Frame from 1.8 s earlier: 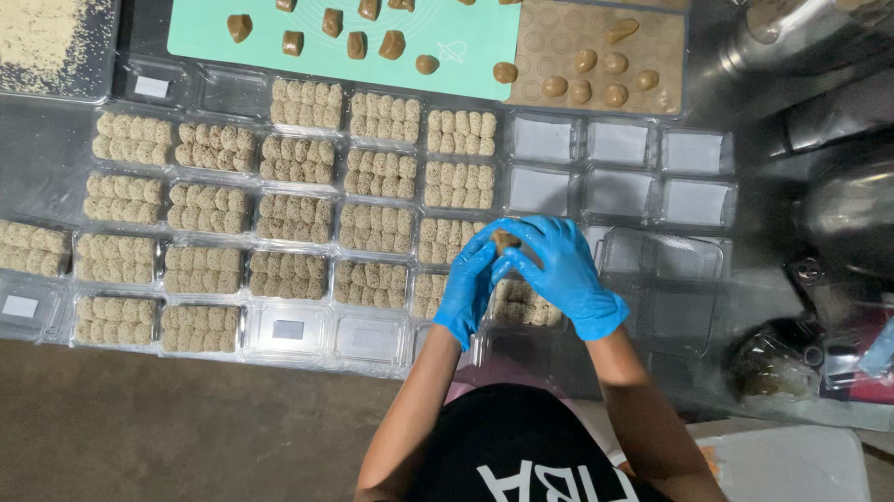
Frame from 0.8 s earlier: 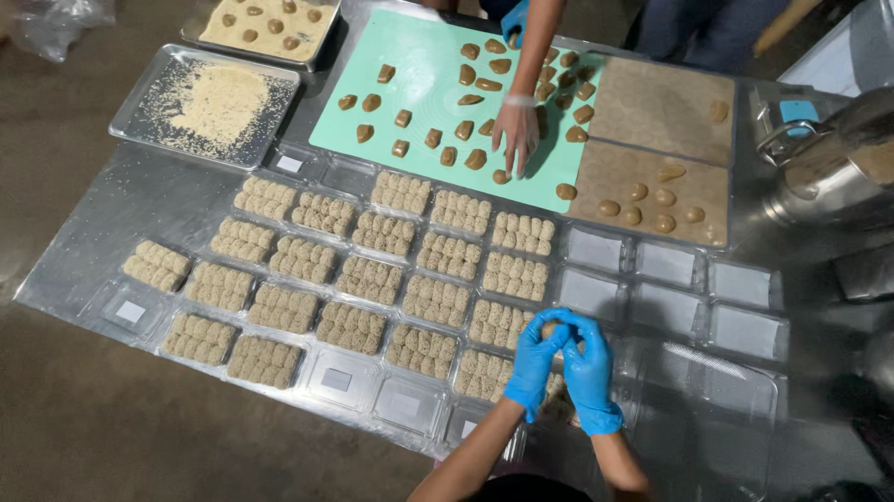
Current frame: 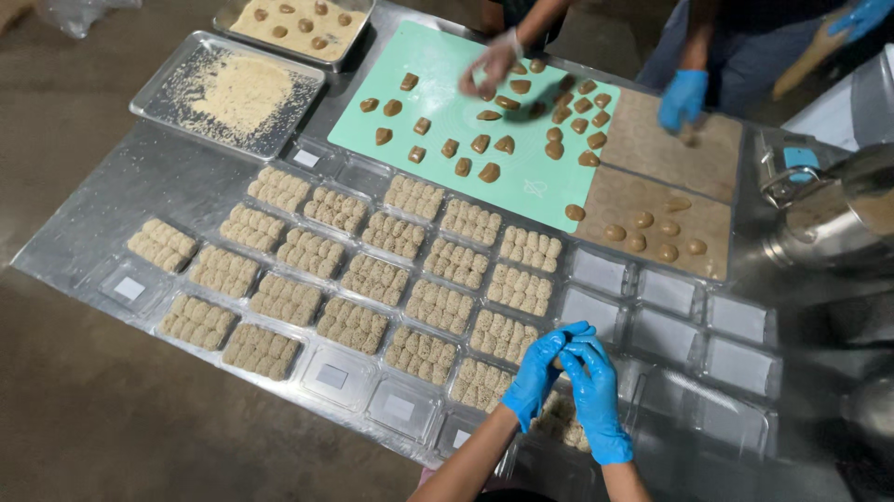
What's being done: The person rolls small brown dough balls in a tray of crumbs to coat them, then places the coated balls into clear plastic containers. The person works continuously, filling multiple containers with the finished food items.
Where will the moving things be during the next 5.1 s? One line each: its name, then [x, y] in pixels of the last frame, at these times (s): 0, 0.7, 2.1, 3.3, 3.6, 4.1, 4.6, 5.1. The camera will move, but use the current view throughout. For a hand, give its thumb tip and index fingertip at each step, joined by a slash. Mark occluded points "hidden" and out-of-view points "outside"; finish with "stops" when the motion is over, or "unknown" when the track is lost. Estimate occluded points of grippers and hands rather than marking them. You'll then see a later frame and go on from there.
brown dough ball: [562, 361] [554, 370] [551, 361] [544, 367] [558, 358] stops
left hand: [561, 336]/[584, 326] [556, 340]/[572, 332] [547, 352]/[558, 357] [543, 353]/[555, 357] [543, 347]/[556, 343] [545, 340]/[560, 351] [556, 351]/[565, 348] [546, 356]/[557, 353]
right hand: [564, 356]/[565, 352] [555, 348]/[554, 311] [544, 365]/[542, 329] [534, 381]/[543, 337] [547, 368]/[556, 327] [546, 363]/[549, 336] [545, 365]/[546, 321] [541, 369]/[540, 339]

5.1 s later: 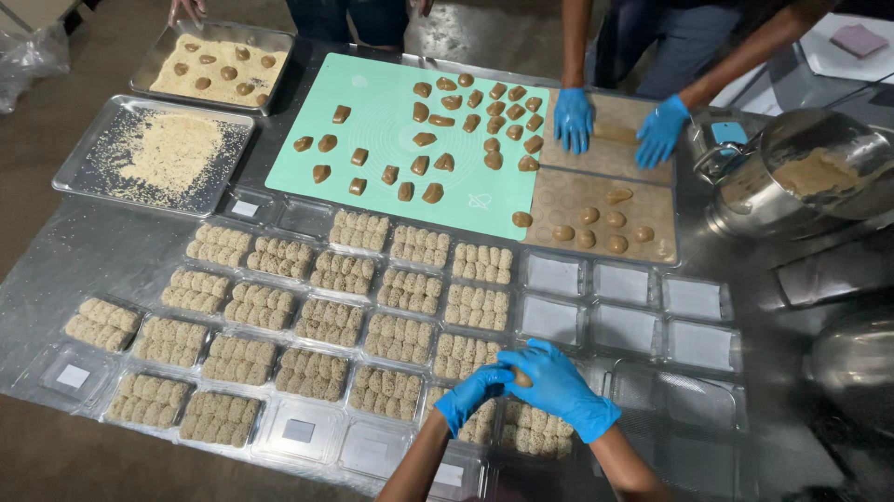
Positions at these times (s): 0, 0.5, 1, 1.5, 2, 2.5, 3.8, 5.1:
brown dough ball: [520, 376] [517, 383] [515, 389] [506, 380] [508, 385] [509, 390] [455, 213] [471, 186]
brown dough piece: [619, 195] [619, 195] [619, 195] [619, 195] [619, 195] [619, 195] [619, 195] [535, 318]
left hand: [512, 372]/[522, 366] [516, 384]/[523, 373] [512, 380]/[521, 371] [520, 387]/[524, 369] [517, 385]/[516, 369] [515, 391]/[519, 380] [464, 238]/[464, 238] [525, 335]/[521, 329]
right hand: [508, 387]/[502, 357] [502, 399]/[493, 353] [508, 390]/[495, 355] [506, 400]/[496, 349] [519, 387]/[503, 353] [510, 401]/[501, 358] [630, 229]/[634, 225] [544, 325]/[544, 315]

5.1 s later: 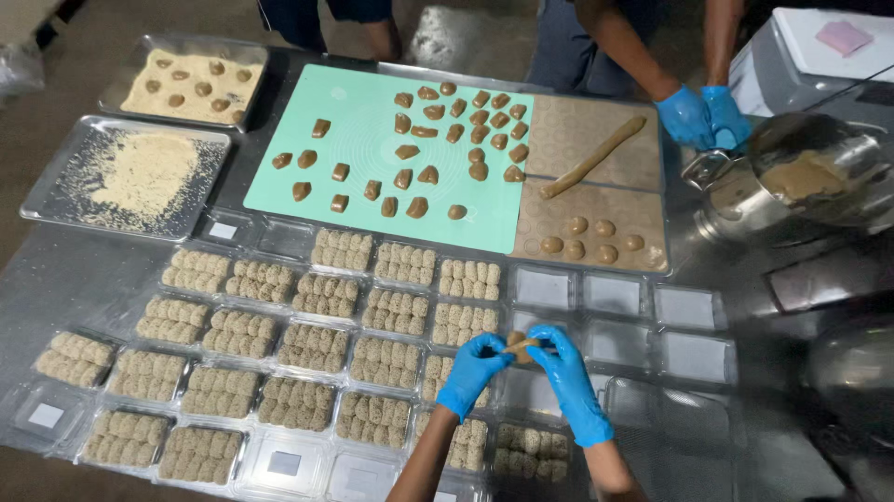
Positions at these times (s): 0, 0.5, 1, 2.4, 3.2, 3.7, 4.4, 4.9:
brown dough piece: [520, 347] [511, 370] [505, 370] [507, 379] [512, 375] [511, 382] [520, 381] [522, 377]
left hand: [510, 358]/[506, 351] [496, 368]/[502, 356] [506, 376]/[506, 368] [495, 371]/[499, 360] [507, 375]/[505, 366] [508, 389]/[514, 366] [508, 378]/[509, 351] [512, 385]/[515, 366]
right hand: [529, 348]/[528, 338] [519, 380]/[517, 368] [528, 379]/[519, 370] [522, 379]/[514, 369] [529, 374]/[526, 365] [512, 382]/[511, 380] [531, 377]/[527, 368] [520, 378]/[520, 359]

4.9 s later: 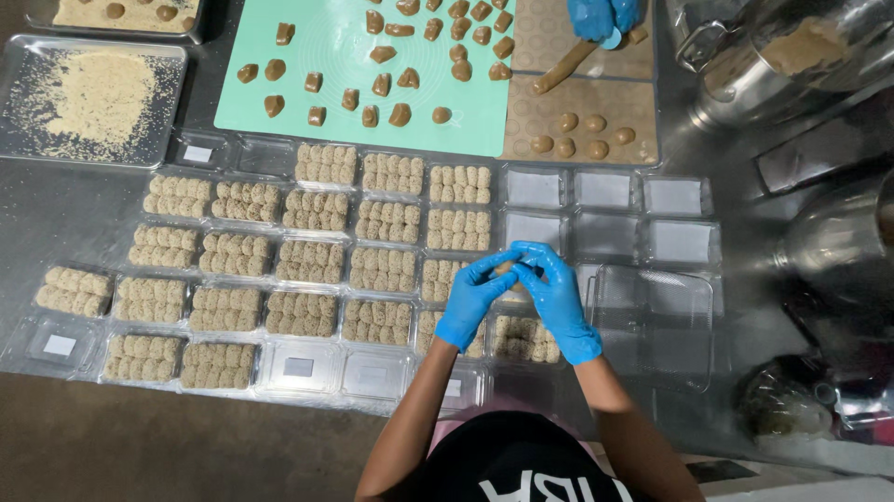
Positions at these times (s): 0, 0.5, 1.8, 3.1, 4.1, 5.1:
brown dough piece: [517, 266] [511, 272] [503, 272] hidden [500, 297] hidden
left hand: [508, 277]/[511, 259] [498, 264]/[499, 255] [486, 262]/[499, 253] [535, 297]/[525, 241] [487, 286]/[497, 267] [490, 297]/[501, 293]
right hand: [515, 268]/[515, 249] [507, 278]/[512, 259] [500, 278]/[506, 263] [507, 307]/[491, 295] [477, 297]/[485, 259] [491, 301]/[483, 281]

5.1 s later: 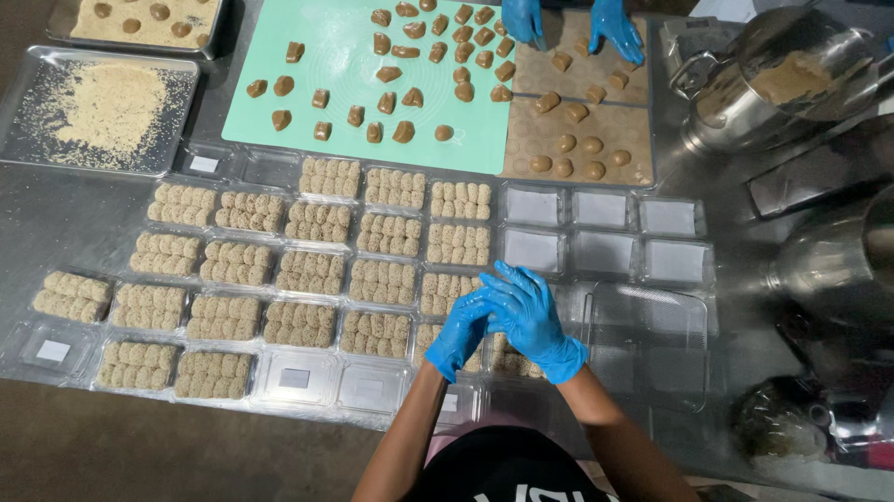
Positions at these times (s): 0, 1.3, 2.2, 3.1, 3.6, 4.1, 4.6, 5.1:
brown dough piece: hidden hidden [455, 279] [466, 168] [472, 113] stops
brown dough lump: [465, 92] [465, 92] [465, 92] [465, 92] [468, 95] [450, 146] [482, 120] [453, 175]
brown dough lump: [462, 75] [462, 75] [462, 75] [462, 75] [449, 94] [429, 166] [373, 238] [387, 231]
left hand: [491, 303]/[503, 299] [490, 312]/[501, 306] [443, 275]/[469, 274] [401, 275]/[412, 268] [403, 258]/[416, 251] [436, 163]/[422, 135] [353, 226]/[364, 226] [382, 227]/[378, 214]
right hand: [493, 307]/[486, 287] [481, 322]/[472, 292] [461, 296]/[450, 274] [453, 108]/[476, 94] [464, 80]/[456, 87] [445, 149]/[443, 159] [471, 108]/[464, 118] [451, 163]/[447, 165]

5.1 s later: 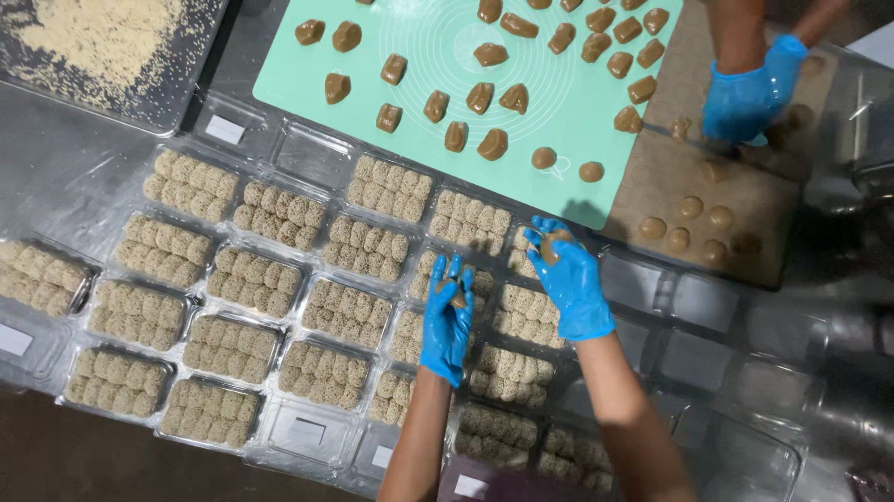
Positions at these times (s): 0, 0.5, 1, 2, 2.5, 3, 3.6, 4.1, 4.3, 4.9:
brown dough lump: [553, 247] [580, 305] [620, 344] [683, 423] [655, 408] [643, 392] [634, 388] [550, 349] [560, 280] [574, 104]
brown dough lump: [453, 291] [465, 340] [475, 344] [484, 385] [495, 459] [486, 383] [496, 363] [486, 332] [481, 253] [523, 138]
left hand: [449, 286]/[445, 262] [462, 322]/[469, 300] [470, 362]/[471, 329] [464, 373]/[479, 358] [470, 424]/[492, 458] [462, 366]/[500, 369] [478, 363]/[494, 335] [493, 333]/[496, 331] [486, 256]/[487, 250] [519, 127]/[524, 122]
right hand: [557, 236]/[549, 231] [596, 291]/[586, 279] [630, 348]/[629, 324] [698, 410]/[671, 371] [692, 382]/[654, 370] [671, 374]/[647, 355] [658, 379]/[630, 359] [539, 355]/[536, 343] [559, 285]/[550, 269] [598, 149]/[622, 124]

